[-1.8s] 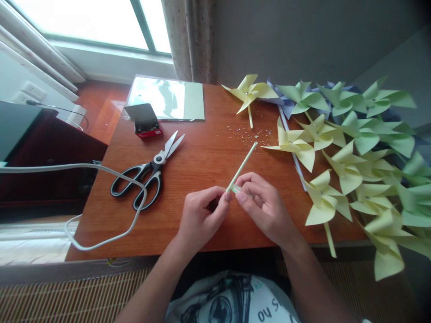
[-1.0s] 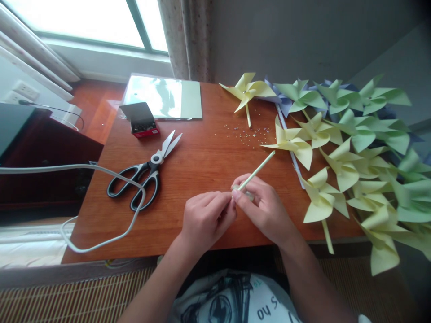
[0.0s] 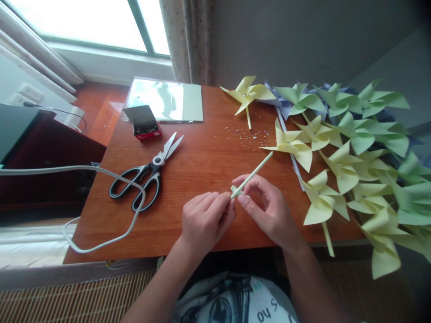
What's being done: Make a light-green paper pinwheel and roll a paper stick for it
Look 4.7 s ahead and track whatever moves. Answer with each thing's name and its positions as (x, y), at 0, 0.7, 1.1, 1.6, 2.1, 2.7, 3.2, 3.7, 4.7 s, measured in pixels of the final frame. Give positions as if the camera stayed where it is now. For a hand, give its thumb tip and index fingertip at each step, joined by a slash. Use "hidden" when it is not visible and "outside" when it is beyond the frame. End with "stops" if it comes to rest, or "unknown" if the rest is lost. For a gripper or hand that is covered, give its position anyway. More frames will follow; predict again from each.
light-green rolled paper stick: (239, 189) (254, 204) (247, 201) (236, 192) (233, 190) (234, 192) (238, 195) (243, 202) (238, 195)
small roll of clear tape: (238, 191) (246, 198) (247, 200) (248, 203) (246, 201) (244, 198) (241, 197) (249, 198) (248, 192)
left hand: (231, 202)/(233, 207) (241, 211)/(236, 218) (238, 210)/(236, 217) (235, 202)/(239, 215) (230, 201)/(236, 207) (230, 198)/(236, 222) (236, 204)/(236, 228) (241, 208)/(242, 231) (240, 203)/(243, 211)
right hand: (240, 197)/(244, 198) (246, 210)/(247, 209) (246, 210)/(242, 202) (243, 217)/(239, 196) (242, 211)/(234, 196) (249, 205)/(232, 192) (245, 205)/(231, 193) (246, 206)/(237, 206) (255, 188)/(236, 192)

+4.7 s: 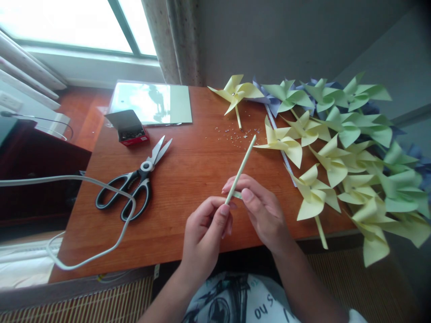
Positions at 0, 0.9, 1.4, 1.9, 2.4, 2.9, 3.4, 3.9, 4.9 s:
small roll of clear tape: (237, 195) (236, 197) (238, 200) (233, 201) (232, 203) (234, 199) hidden hidden hidden
left hand: (230, 206)/(234, 213) (227, 206)/(238, 222) (233, 208)/(241, 226) (220, 202)/(230, 223) (227, 208)/(236, 227) (221, 202)/(229, 222) (230, 210)/(235, 230) (234, 214)/(233, 231) (227, 207)/(237, 225)
right hand: (244, 190)/(226, 195) (239, 197)/(226, 195) (240, 198)/(230, 200) (234, 203)/(225, 202) (232, 202)/(222, 202) (234, 201)/(228, 202) (231, 200)/(221, 201) (238, 208)/(232, 212) (235, 203)/(229, 203)

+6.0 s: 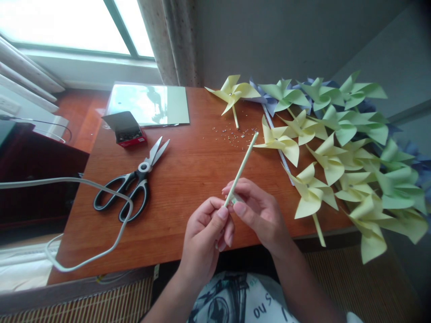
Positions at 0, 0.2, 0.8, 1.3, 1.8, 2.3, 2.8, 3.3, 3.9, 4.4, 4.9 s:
light-green rolled paper stick: (230, 194) (231, 193) (233, 193) (240, 193) (246, 193) (239, 191) (242, 193) (243, 191) (244, 191) (236, 190) (234, 191)
small roll of clear tape: (237, 199) (237, 199) (239, 198) (240, 197) (242, 196) (244, 199) (249, 197) (248, 198) (248, 199) (242, 201) (239, 199)
left hand: (228, 206)/(230, 218) (227, 206)/(231, 218) (227, 205)/(232, 221) (234, 205)/(236, 214) (234, 206)/(237, 220) (230, 201)/(237, 215) (240, 208)/(236, 212) (235, 207)/(236, 222) (237, 208)/(239, 217) (235, 208)/(233, 222) (234, 206)/(238, 220)
right hand: (233, 204)/(225, 193) (232, 205)/(224, 194) (233, 202)/(224, 197) (239, 198)/(231, 198) (245, 201)/(233, 195) (245, 202)/(231, 190) (241, 197)/(232, 194) (242, 200)/(233, 193) (240, 200)/(230, 198) (247, 194)/(225, 195) (245, 193)/(225, 193)

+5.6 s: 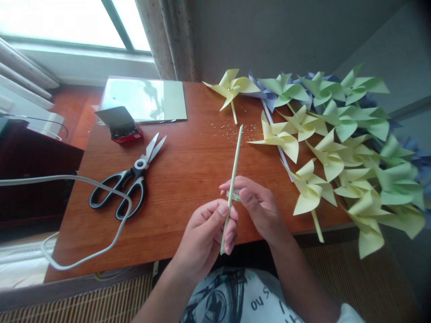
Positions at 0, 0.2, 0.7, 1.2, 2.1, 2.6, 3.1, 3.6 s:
light-green rolled paper stick: (231, 190) (231, 188) (213, 197) (195, 197) (190, 191) (193, 190) stops
small roll of clear tape: (234, 196) (234, 194) (226, 200) (209, 197) (213, 194) (210, 197) stops
left hand: (230, 203)/(237, 221) (229, 201)/(238, 217) (220, 201)/(214, 202) (202, 201)/(197, 198) (200, 201)/(194, 200) (202, 203)/(197, 200) stops
right hand: (241, 191)/(221, 192) (239, 190)/(221, 192) (213, 206)/(211, 200) (206, 202)/(194, 194) (205, 200)/(201, 198) (200, 205)/(197, 198) stops

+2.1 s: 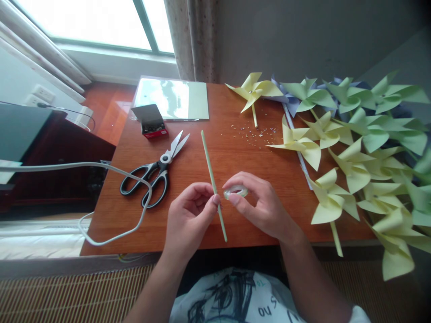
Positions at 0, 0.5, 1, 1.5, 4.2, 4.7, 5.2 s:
light-green rolled paper stick: (214, 187) (217, 186) (216, 182) (219, 184) hidden (223, 171) (226, 172)
small roll of clear tape: (236, 192) (233, 194) (231, 194) (232, 195) hidden (238, 180) (243, 182)
black-and-white scissors: (159, 165) (159, 165) (159, 165) (159, 165) (175, 145) (286, 168) (268, 178)
right hand: (228, 196)/(224, 195) (223, 200)/(220, 194) (223, 201)/(218, 194) (223, 200)/(219, 194) (169, 173)/(171, 156) (336, 221)/(274, 178) (274, 204)/(269, 181)

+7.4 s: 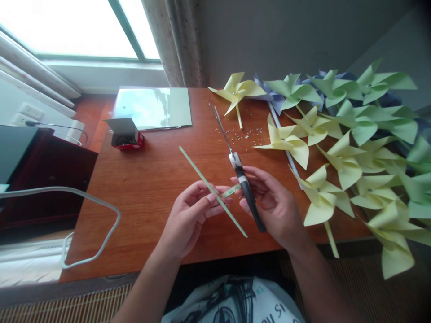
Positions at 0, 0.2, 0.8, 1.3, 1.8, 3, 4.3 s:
light-green rolled paper stick: (213, 191) (214, 191) (210, 190) (203, 187) (203, 188) (206, 187) (192, 192)
small roll of clear tape: (232, 190) (231, 190) (229, 188) (224, 184) (228, 185) (226, 182) (215, 188)
black-and-white scissors: (240, 172) (238, 171) (257, 179) (273, 239) (261, 235) (255, 233) (221, 185)
left hand: (218, 194)/(218, 194) (218, 194)/(218, 193) (214, 193)/(214, 195) (207, 191)/(208, 190) (210, 193)/(212, 193) (212, 190)/(206, 194) (207, 204)/(203, 206)
right hand: (239, 201)/(243, 170) (237, 201)/(241, 169) (264, 212)/(259, 177) (317, 265)/(263, 238) (290, 262)/(251, 233) (271, 258)/(252, 233) (231, 200)/(227, 183)

